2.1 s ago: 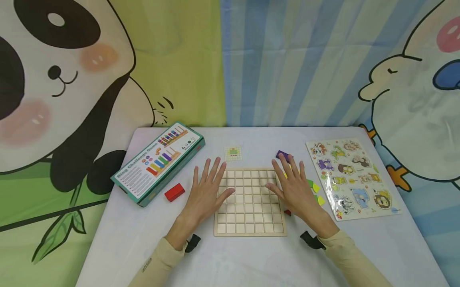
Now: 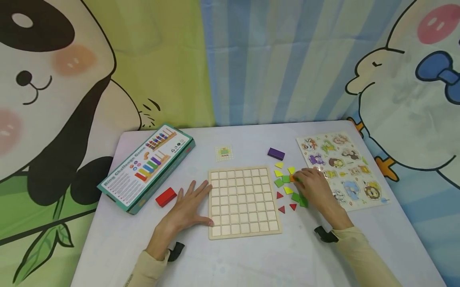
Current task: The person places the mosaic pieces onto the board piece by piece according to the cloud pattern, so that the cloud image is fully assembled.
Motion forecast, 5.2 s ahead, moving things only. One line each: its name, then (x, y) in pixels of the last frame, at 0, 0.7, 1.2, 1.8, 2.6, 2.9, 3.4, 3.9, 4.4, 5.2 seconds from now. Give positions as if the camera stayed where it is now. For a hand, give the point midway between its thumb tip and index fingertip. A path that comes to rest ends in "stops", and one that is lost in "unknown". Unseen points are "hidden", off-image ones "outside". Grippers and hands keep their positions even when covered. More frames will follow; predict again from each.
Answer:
orange square tile: (293, 179) (292, 176) (255, 173) (240, 181) stops
right hand: (292, 180) (290, 178) (255, 177) (239, 184) (238, 185) (237, 185) (238, 184) (244, 182) (280, 166) (288, 171)

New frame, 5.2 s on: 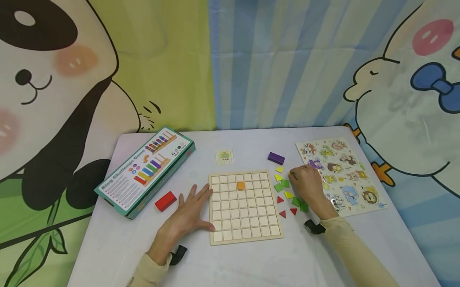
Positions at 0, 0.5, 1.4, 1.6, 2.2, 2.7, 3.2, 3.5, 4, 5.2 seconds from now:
yellow quarter-circle tile: (288, 170) (287, 170) (248, 187) stops
right hand: (289, 175) (284, 172) (246, 187) (246, 188) (245, 188) (248, 187) (276, 167) (278, 169) (279, 174) (285, 177)

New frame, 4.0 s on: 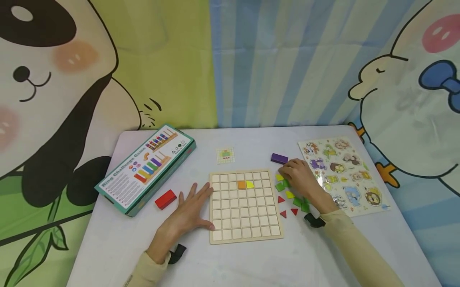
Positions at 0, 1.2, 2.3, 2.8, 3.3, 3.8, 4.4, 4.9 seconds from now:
yellow quarter-circle tile: hidden (287, 175) (261, 191) stops
right hand: (280, 174) (286, 177) (258, 194) stops

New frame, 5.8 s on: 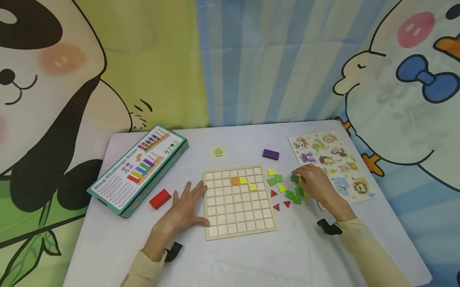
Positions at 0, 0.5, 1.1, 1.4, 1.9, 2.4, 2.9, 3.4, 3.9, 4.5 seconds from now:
yellow quarter-circle tile: (303, 182) (304, 183) (304, 183) (304, 183) (301, 184) (300, 184) (287, 184) (258, 193) (256, 193) (255, 195)
right hand: (294, 177) (297, 182) (301, 184) (301, 184) (298, 186) (299, 187) (285, 186) (257, 194) (254, 196) (252, 197)

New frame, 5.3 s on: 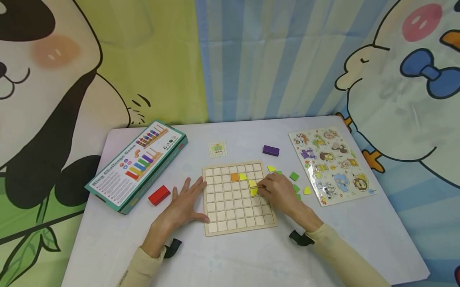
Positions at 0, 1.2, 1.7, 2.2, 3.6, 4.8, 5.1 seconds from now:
green square tile: (294, 176) (294, 176) (290, 173) (258, 172) (244, 184) stops
right hand: (257, 189) (295, 179) (290, 176) (259, 175) (244, 186) (279, 176) (280, 177)

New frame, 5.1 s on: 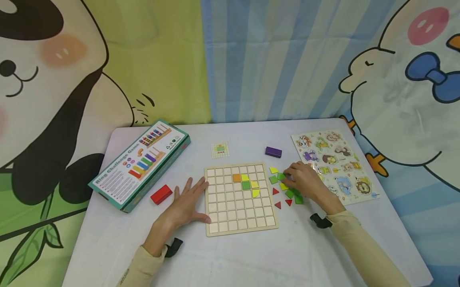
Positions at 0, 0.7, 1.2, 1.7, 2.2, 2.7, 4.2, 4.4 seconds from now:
green square tile: (281, 176) (256, 185) (248, 194) stops
green square tile: (296, 192) (296, 192) (296, 192) (296, 192) (296, 192) hidden (295, 188) (292, 183)
right hand: (282, 178) (257, 186) (249, 197) (248, 196) (249, 196) (275, 185) (296, 190) (292, 185)

